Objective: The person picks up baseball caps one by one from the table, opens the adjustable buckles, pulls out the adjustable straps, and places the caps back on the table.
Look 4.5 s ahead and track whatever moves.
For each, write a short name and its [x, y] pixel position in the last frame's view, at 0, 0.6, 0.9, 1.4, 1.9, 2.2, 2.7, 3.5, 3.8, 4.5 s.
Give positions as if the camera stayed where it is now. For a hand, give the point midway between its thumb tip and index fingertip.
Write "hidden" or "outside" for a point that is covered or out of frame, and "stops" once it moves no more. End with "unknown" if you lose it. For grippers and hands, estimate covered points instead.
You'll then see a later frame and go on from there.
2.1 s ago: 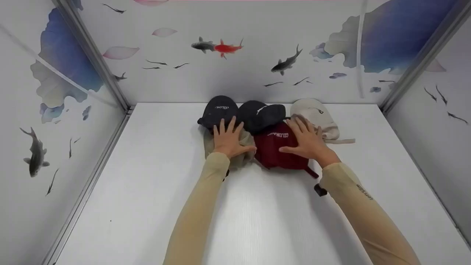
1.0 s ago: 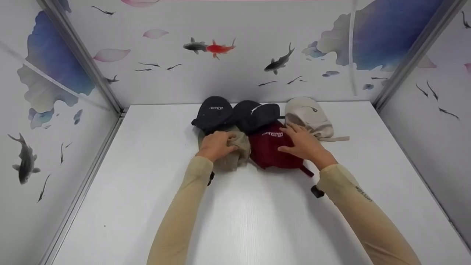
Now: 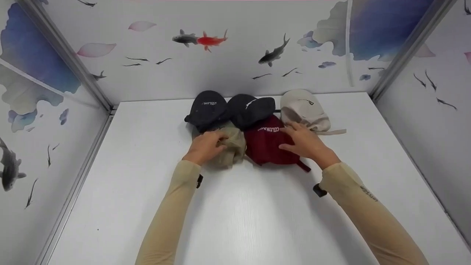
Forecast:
khaki baseball cap: [222, 146] [221, 146] [222, 146] [224, 150] [230, 158] [232, 164] [236, 162] [239, 158] [239, 156] [245, 152]
left hand: [231, 143] [228, 147] [226, 143] [228, 140] [236, 140] [240, 143] [242, 140] [243, 164] [240, 159] [243, 149]
right hand: [283, 139] [281, 141] [277, 143] [255, 147] [247, 156] [248, 158] [254, 152] [257, 149] [256, 152] [258, 159]

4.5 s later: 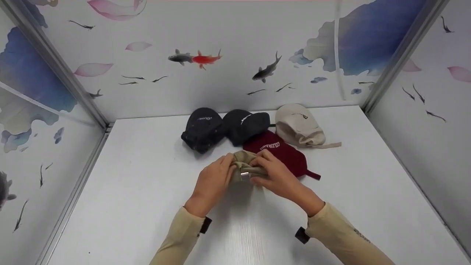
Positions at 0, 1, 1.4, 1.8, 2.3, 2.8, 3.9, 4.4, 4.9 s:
khaki baseball cap: [240, 168] [234, 163] [231, 161] [233, 161] [234, 161] [234, 158] [237, 162] stops
left hand: [238, 164] [249, 164] [243, 166] [241, 167] [245, 168] [241, 164] [234, 162] [244, 166] [239, 164]
right hand: [253, 174] [254, 168] [252, 170] [255, 168] [253, 166] [250, 163] [250, 168] stops

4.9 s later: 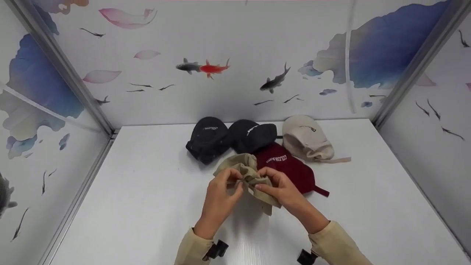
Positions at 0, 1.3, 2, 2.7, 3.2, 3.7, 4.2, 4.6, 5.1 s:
khaki baseball cap: [245, 174] [250, 181] [249, 185] [247, 198] [246, 200] [229, 213] [187, 202] [172, 179] [170, 160]
left hand: [245, 179] [255, 191] [237, 183] [245, 179] [252, 180] [229, 195] [187, 189] [169, 169] [167, 150]
right hand: [259, 182] [260, 189] [261, 192] [262, 199] [264, 203] [257, 206] [269, 198] [279, 192] [291, 182]

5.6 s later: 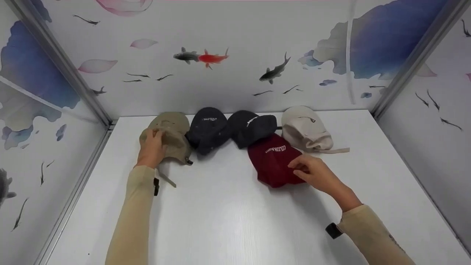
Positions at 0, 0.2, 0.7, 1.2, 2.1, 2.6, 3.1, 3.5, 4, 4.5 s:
dark red baseball cap: [277, 160] [277, 160] [277, 161] [276, 164] [271, 180] [269, 187] [268, 189] [268, 188] [267, 185] [263, 178]
left hand: [169, 139] [171, 140] [184, 140] [201, 148] [245, 172] [259, 192] [256, 193] [252, 190] [253, 194] [250, 185]
right hand: [295, 171] [294, 175] [295, 177] [293, 172] [280, 169] [272, 170] [268, 172] [267, 172] [268, 166] [271, 169]

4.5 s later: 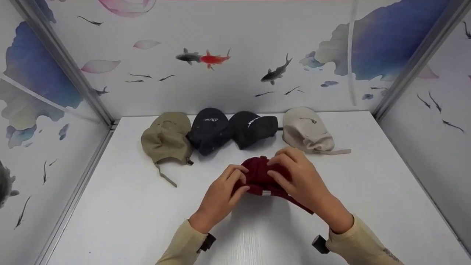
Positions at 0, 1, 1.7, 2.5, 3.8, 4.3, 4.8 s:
left hand: [251, 185] [254, 183] [253, 177] [259, 187] [262, 182] [264, 184] [257, 183]
right hand: [271, 170] [281, 184] [277, 183] [268, 185] [271, 184] stops

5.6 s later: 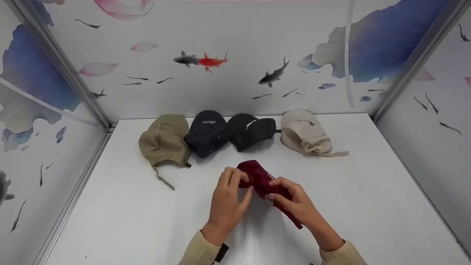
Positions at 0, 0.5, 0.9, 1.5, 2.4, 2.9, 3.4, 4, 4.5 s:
dark red baseball cap: [263, 183] [264, 182] [266, 182] [269, 183] [271, 182] [277, 185] [282, 189] [288, 195] [307, 207]
left hand: [254, 184] [264, 185] [258, 181] [251, 178] [262, 174] [269, 178] [272, 175] [277, 184] [281, 190]
right hand: [271, 191] [270, 190] [273, 188] [282, 189] [286, 185] [288, 183] [281, 174] [295, 180] [324, 188]

